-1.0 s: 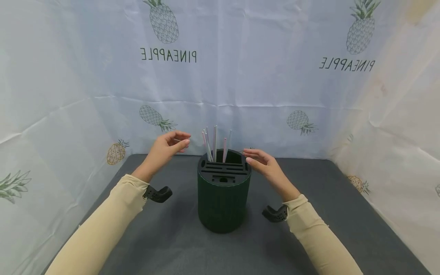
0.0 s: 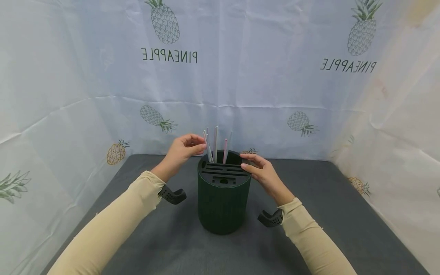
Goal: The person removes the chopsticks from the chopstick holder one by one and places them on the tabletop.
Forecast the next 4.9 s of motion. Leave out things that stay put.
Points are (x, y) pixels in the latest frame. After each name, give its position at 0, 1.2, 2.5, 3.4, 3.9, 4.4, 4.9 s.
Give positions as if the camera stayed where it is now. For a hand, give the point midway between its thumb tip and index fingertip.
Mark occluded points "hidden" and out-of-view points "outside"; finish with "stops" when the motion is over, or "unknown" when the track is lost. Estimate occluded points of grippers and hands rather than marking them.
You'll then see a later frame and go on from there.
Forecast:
pink chopstick: (208, 149) (208, 148) hidden (175, 216) stops

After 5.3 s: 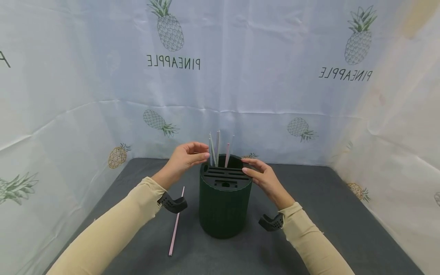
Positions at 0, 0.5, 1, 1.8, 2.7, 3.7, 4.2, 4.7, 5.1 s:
light blue chopstick: (211, 152) (211, 152) (206, 145) (160, 183) (165, 218) stops
left hand: (207, 153) (211, 158) (200, 129) (157, 160) (170, 199) (171, 186) (191, 143) (208, 147) (210, 150)

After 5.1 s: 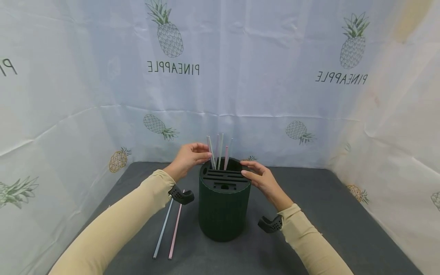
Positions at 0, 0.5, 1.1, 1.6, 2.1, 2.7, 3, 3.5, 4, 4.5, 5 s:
purple chopstick: (212, 152) (198, 132) (140, 153) (151, 208) (156, 219) (158, 223) stops
pale green chopstick: (221, 151) (221, 151) (221, 151) (221, 151) (221, 151) (221, 151) (221, 151) (221, 151) (221, 151) (210, 151) (209, 148)
left hand: (209, 152) (190, 113) (131, 126) (153, 184) (159, 196) (163, 202) (163, 203) (167, 177) (194, 147) (209, 150) (205, 142)

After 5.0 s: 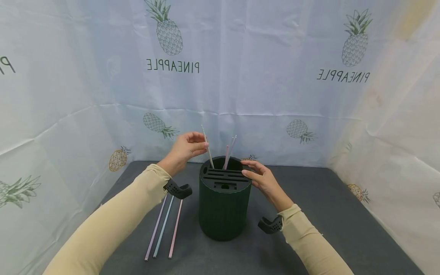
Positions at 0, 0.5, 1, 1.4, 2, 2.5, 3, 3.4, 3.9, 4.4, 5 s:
pale green chopstick: (208, 147) (160, 118) (145, 191) (147, 214) (150, 223) stops
pink chopstick: (226, 157) (226, 157) (226, 157) (226, 157) (226, 157) (226, 157) (226, 157) (226, 157) (226, 157) (227, 157) (220, 143)
left hand: (205, 141) (144, 96) (145, 163) (149, 189) (155, 199) (157, 202) (158, 199) (178, 162) (223, 155) (227, 162) (220, 138)

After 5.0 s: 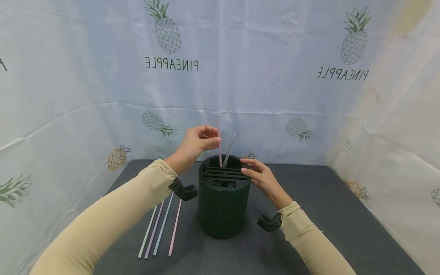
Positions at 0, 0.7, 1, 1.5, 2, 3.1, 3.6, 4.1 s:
pink chopstick: (219, 141) (143, 135) (136, 182) (140, 214) (142, 222) stops
left hand: (219, 137) (134, 110) (133, 159) (142, 193) (147, 201) (151, 194) (187, 144) (227, 146)

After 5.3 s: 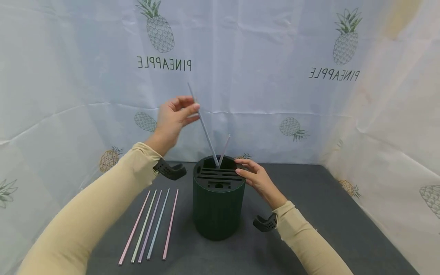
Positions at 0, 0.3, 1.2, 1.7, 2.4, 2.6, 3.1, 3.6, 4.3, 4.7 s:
light blue chopstick: (203, 125) (152, 103) (116, 204) (118, 226) (123, 229) stops
left hand: (196, 104) (143, 81) (119, 178) (125, 201) (133, 206) (133, 207) (134, 208) (136, 187) (203, 138) (223, 149)

